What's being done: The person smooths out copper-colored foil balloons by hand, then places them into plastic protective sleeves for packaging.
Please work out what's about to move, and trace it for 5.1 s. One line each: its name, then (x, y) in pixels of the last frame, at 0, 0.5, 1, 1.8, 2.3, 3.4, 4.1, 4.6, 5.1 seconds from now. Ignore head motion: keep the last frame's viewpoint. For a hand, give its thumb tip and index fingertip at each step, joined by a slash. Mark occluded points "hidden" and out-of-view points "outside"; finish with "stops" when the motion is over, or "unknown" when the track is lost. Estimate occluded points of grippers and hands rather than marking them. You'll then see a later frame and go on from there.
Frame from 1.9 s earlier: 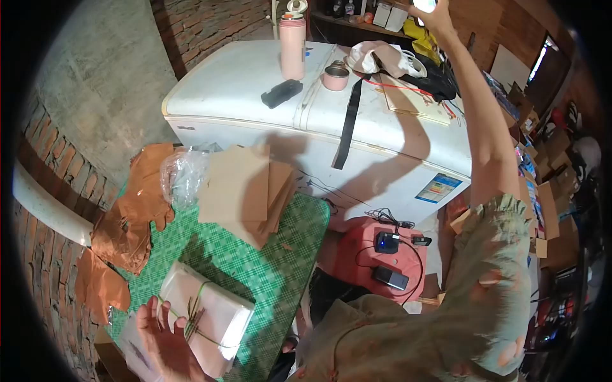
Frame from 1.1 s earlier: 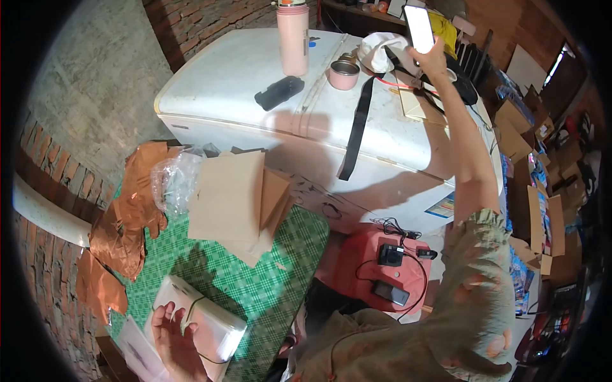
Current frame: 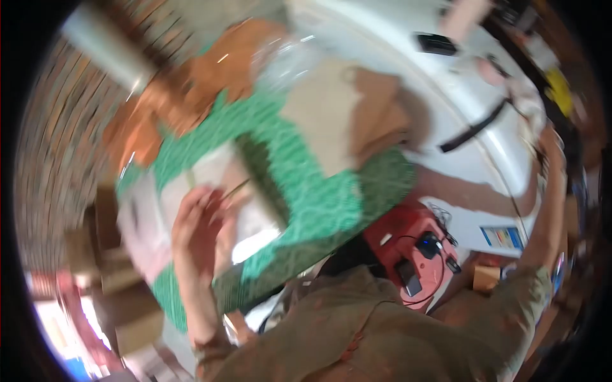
green ribbon tie: (218, 202) (218, 202) (224, 201) (224, 196) (221, 192) (211, 200) (206, 213) (140, 223) (144, 235)
left hand: (193, 210)/(204, 187) (155, 228)/(158, 212) (170, 224)/(159, 212) (197, 211)/(193, 210) (197, 211)/(201, 208) (199, 212)/(200, 215) (191, 206)/(201, 212) (138, 233)/(134, 226) (188, 265)/(179, 254)
right hand: (538, 133)/(543, 129) (449, 75)/(447, 55) (220, 200)/(207, 195) (206, 203)/(200, 200) (203, 198)/(195, 195) (162, 184)/(163, 191) (175, 113)/(174, 121) (250, 187)/(240, 165) (266, 220)/(261, 203)

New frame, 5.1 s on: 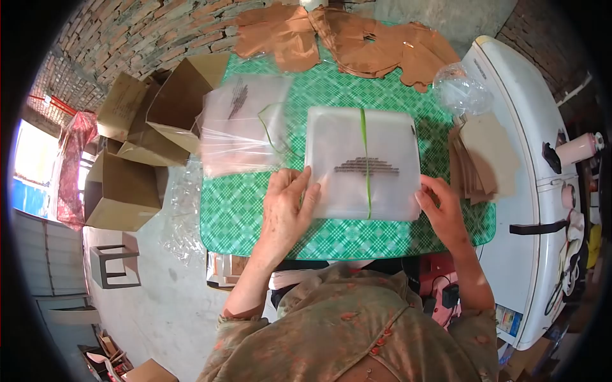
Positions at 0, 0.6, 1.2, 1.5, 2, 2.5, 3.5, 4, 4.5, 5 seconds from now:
green ribbon tie: (265, 124) (265, 124) (265, 124) (265, 124) (265, 124) (265, 124) (267, 130) (268, 133) (281, 174) (292, 209)
loose batch of clear plastic sleeves: hidden hidden (377, 164) (376, 165) (386, 160) (440, 139) (282, 175) (171, 161) (207, 77) (239, 119)
left hand: (315, 186)/(307, 170) (313, 193)/(308, 174) (322, 174)/(319, 165) (322, 172)/(320, 167) (323, 169)/(323, 148) (323, 169)/(324, 148) (256, 218)/(269, 206) (154, 198)/(160, 191) (190, 102)/(184, 73) (243, 140)/(249, 119)
right hand: (416, 196)/(418, 180) (421, 191)/(420, 185) (424, 181)/(422, 177) (416, 168)/(406, 168) (414, 159)/(409, 163) (473, 133)/(461, 127) (332, 168)/(333, 161) (270, 182)/(273, 170) (293, 201)/(303, 198) (262, 96)/(262, 82)

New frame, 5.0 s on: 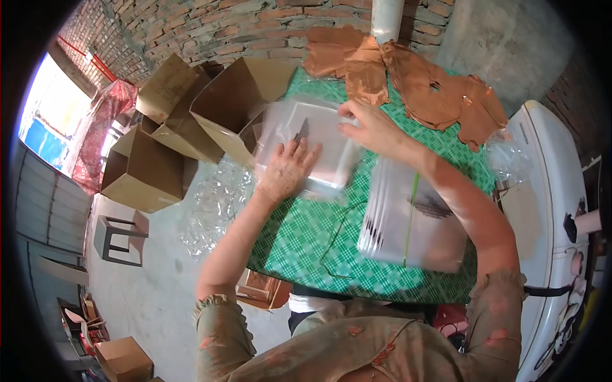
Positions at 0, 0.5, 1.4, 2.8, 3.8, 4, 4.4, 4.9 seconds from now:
green ribbon tie: (333, 244) (333, 244) (333, 244) hidden (471, 220) (475, 223) (417, 196) (428, 193)
left hand: (305, 164)/(316, 144) (303, 180)/(310, 147) (316, 198)/(306, 147) (330, 225)/(326, 220) (421, 189)/(413, 201) (451, 194)/(452, 191) (442, 214)/(442, 209) (453, 200)/(456, 205)
right hand: (342, 128)/(342, 113) (323, 110)/(322, 99) (321, 108)/(316, 92) (473, 232)/(477, 226) (513, 201)/(509, 196) (520, 198)/(509, 197) (475, 155)/(461, 165) (464, 181)/(457, 172)

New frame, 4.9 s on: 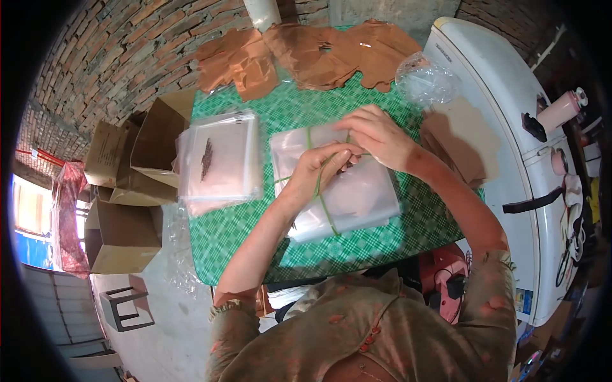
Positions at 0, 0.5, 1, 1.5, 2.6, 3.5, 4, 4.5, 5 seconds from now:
green ribbon tie: (342, 153) (354, 158) (343, 154) (349, 159) (348, 161) (345, 164) (343, 168) (334, 165) (330, 170)
left hand: (348, 152)/(360, 155) (346, 152)/(354, 150) (332, 153)/(342, 135) (348, 150)/(333, 146) (332, 158)/(328, 175) (329, 162)/(326, 177) (332, 166)/(333, 170) (332, 172)/(336, 168) (326, 166)/(329, 167)
right hand: (353, 127)/(342, 121) (367, 173)/(369, 171) (357, 134)/(344, 124) (349, 123)/(339, 130) (370, 125)/(367, 154) (352, 126)/(359, 151) (353, 174)/(356, 174) (345, 153)/(335, 141) (345, 172)/(343, 168)

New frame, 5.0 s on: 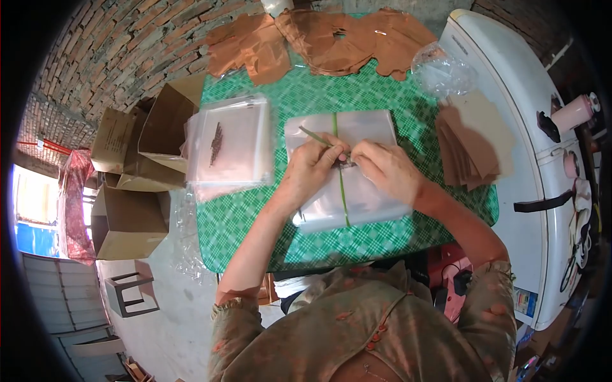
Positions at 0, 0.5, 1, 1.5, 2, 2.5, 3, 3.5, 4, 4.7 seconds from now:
green ribbon tie: (344, 157) (343, 159) (343, 156) (341, 147) (337, 160) (312, 168) (327, 155) (335, 159) (334, 153) (331, 138)
left hand: (340, 152)/(343, 154) (340, 159)/(338, 157) (339, 153)/(339, 141) (340, 148)/(339, 145) (321, 163)/(315, 156) (293, 187)/(284, 167) (301, 191)/(287, 168) (303, 195)/(288, 171) (329, 223)/(286, 163) (276, 193)/(269, 163)
right hand: (360, 159)/(358, 155) (351, 156)/(355, 150) (350, 153)/(353, 152) (349, 141)/(349, 139) (353, 150)/(358, 145) (319, 174)/(331, 171) (337, 160)/(341, 151) (342, 159)/(350, 148) (343, 151)/(350, 144) (331, 150)/(334, 137)

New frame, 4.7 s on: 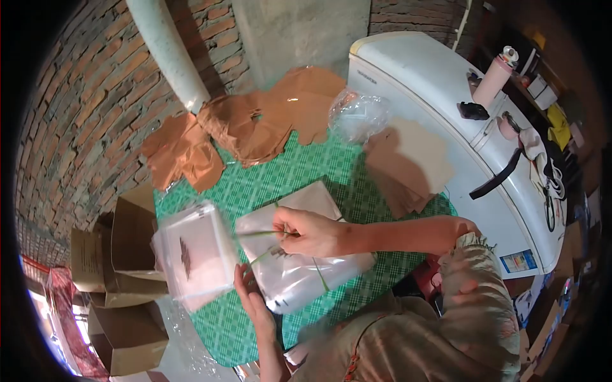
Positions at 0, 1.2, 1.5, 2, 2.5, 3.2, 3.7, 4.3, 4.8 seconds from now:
tied bundle of clear plastic sleeves: (302, 246) (412, 55) stops
loose batch of clear plastic sleeves: (197, 252) (197, 252) (197, 252) (197, 252) (197, 252) (190, 255) (193, 249) (185, 250) (193, 246)
left hand: (252, 293)/(236, 266) (268, 279)/(268, 274) (266, 279)/(267, 275) (268, 279)/(268, 274) (257, 265)/(242, 245) (227, 245)/(205, 233) (151, 280)/(161, 279) (162, 260)/(155, 255) (170, 261)/(153, 255)
right hand: (282, 246)/(279, 234) (413, 44)/(412, 39) (398, 89)/(392, 81) (355, 274)/(336, 253) (352, 274)/(335, 254) (352, 275)/(335, 254) (293, 271)/(274, 241) (216, 260)/(205, 229) (230, 237)/(217, 211)

